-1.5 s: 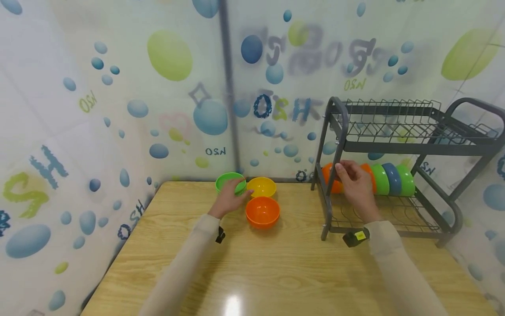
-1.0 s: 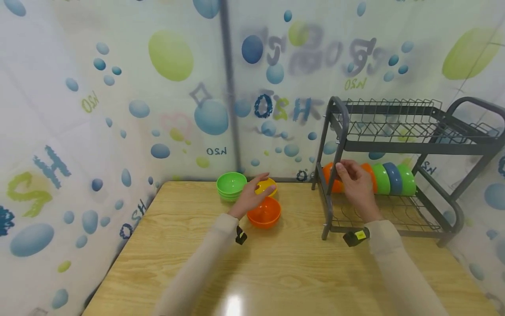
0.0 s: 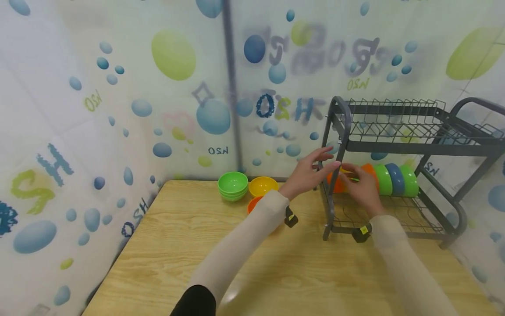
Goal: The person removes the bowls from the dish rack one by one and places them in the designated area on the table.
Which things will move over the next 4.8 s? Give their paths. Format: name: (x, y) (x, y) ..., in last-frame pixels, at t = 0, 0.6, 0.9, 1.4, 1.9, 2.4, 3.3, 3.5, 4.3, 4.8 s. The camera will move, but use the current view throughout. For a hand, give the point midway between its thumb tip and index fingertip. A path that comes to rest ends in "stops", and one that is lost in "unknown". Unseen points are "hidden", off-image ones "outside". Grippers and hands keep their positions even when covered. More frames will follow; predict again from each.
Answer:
orange plastic bowl: (337, 182) (337, 182) (338, 182) (339, 180) (341, 177) (347, 172) (355, 185) (355, 188) (337, 206) (317, 208)
left hand: (331, 155) (339, 153) (339, 154) (339, 155) (339, 155) (339, 154) (337, 156) (336, 156) (326, 181) (314, 215)
right hand: (338, 168) (335, 174) (336, 177) (340, 176) (345, 176) (354, 173) (368, 189) (370, 193) (352, 205) (332, 214)

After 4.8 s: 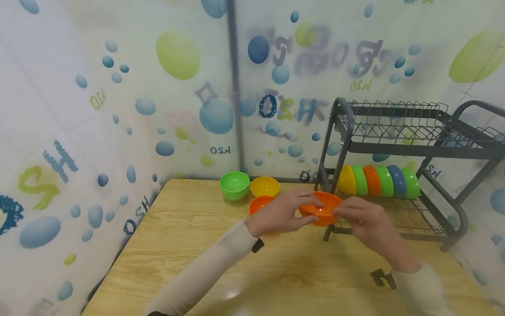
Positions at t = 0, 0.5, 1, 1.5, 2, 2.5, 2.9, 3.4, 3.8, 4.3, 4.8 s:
orange plastic bowl: (320, 208) (314, 211) (299, 201) (283, 197) (271, 200) (267, 205) stops
left hand: (317, 215) (304, 225) (293, 218) (278, 215) (269, 216) (265, 220) (265, 222) (268, 222) (282, 213) (303, 192) (327, 163)
right hand: (335, 214) (327, 219) (320, 195) (334, 168) (339, 157) (337, 157) (336, 157) (337, 157) (336, 158) (336, 158) (343, 159)

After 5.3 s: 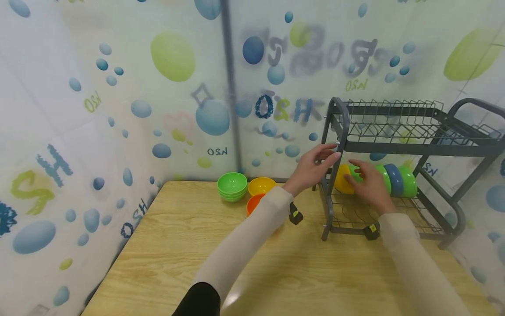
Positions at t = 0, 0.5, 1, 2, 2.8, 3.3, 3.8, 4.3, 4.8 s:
yellow plastic bowl: (344, 179) (344, 179) (344, 178) (346, 176) (351, 185) (349, 190) (344, 193) (323, 202) (309, 202)
left hand: (334, 150) (336, 152) (337, 153) (336, 154) (337, 155) (336, 155) (329, 164) (319, 189) (303, 219)
right hand: (343, 167) (346, 174) (347, 177) (351, 177) (365, 188) (365, 194) (362, 197) (342, 206) (321, 213)

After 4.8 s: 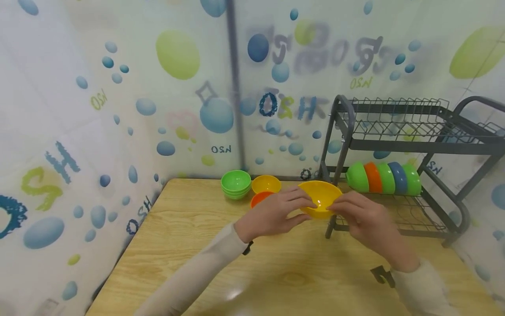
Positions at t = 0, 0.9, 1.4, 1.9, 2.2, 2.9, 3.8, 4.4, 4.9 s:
yellow plastic bowl: (320, 198) (302, 189) (286, 174) (274, 165) (271, 166) (270, 174) (272, 181) stops
left hand: (309, 216) (294, 204) (281, 189) (270, 177) (267, 178) (264, 185) (263, 190) (263, 188) (275, 178)
right hand: (327, 211) (325, 191) (341, 164) (344, 155) (339, 156) stops

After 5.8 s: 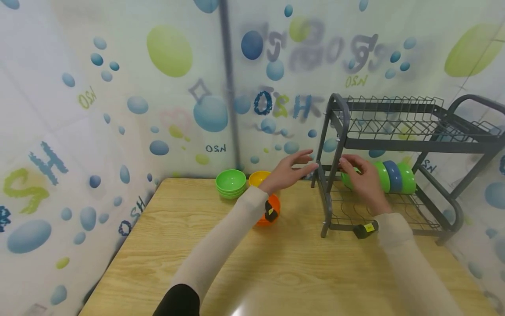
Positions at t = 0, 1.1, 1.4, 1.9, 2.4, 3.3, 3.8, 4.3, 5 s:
green plastic bowl: (348, 178) (352, 176) (352, 176) (352, 175) (352, 177) (356, 188) (358, 191) (348, 195) (328, 207)
left hand: (311, 158) (337, 156) (338, 157) (338, 157) (338, 158) (337, 157) (328, 162) (333, 192) (315, 221)
right hand: (337, 158) (357, 173) (358, 174) (361, 173) (362, 177) (366, 190) (370, 196) (357, 204) (338, 217)

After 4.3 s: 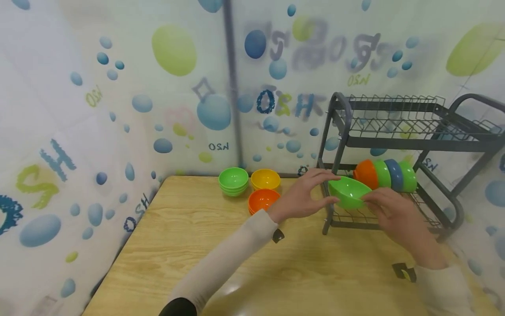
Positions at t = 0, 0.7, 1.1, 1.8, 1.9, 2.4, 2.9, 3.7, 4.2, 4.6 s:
green plastic bowl: (350, 192) (330, 204) (312, 196) (273, 173) (266, 170) (244, 164) (236, 170) (234, 176) stops
left hand: (335, 190) (317, 218) (302, 210) (268, 186) (263, 184) (240, 176) (234, 180) (232, 187) (249, 182) (274, 174)
right hand: (358, 202) (339, 214) (322, 202) (339, 158) (338, 155) (334, 152) stops

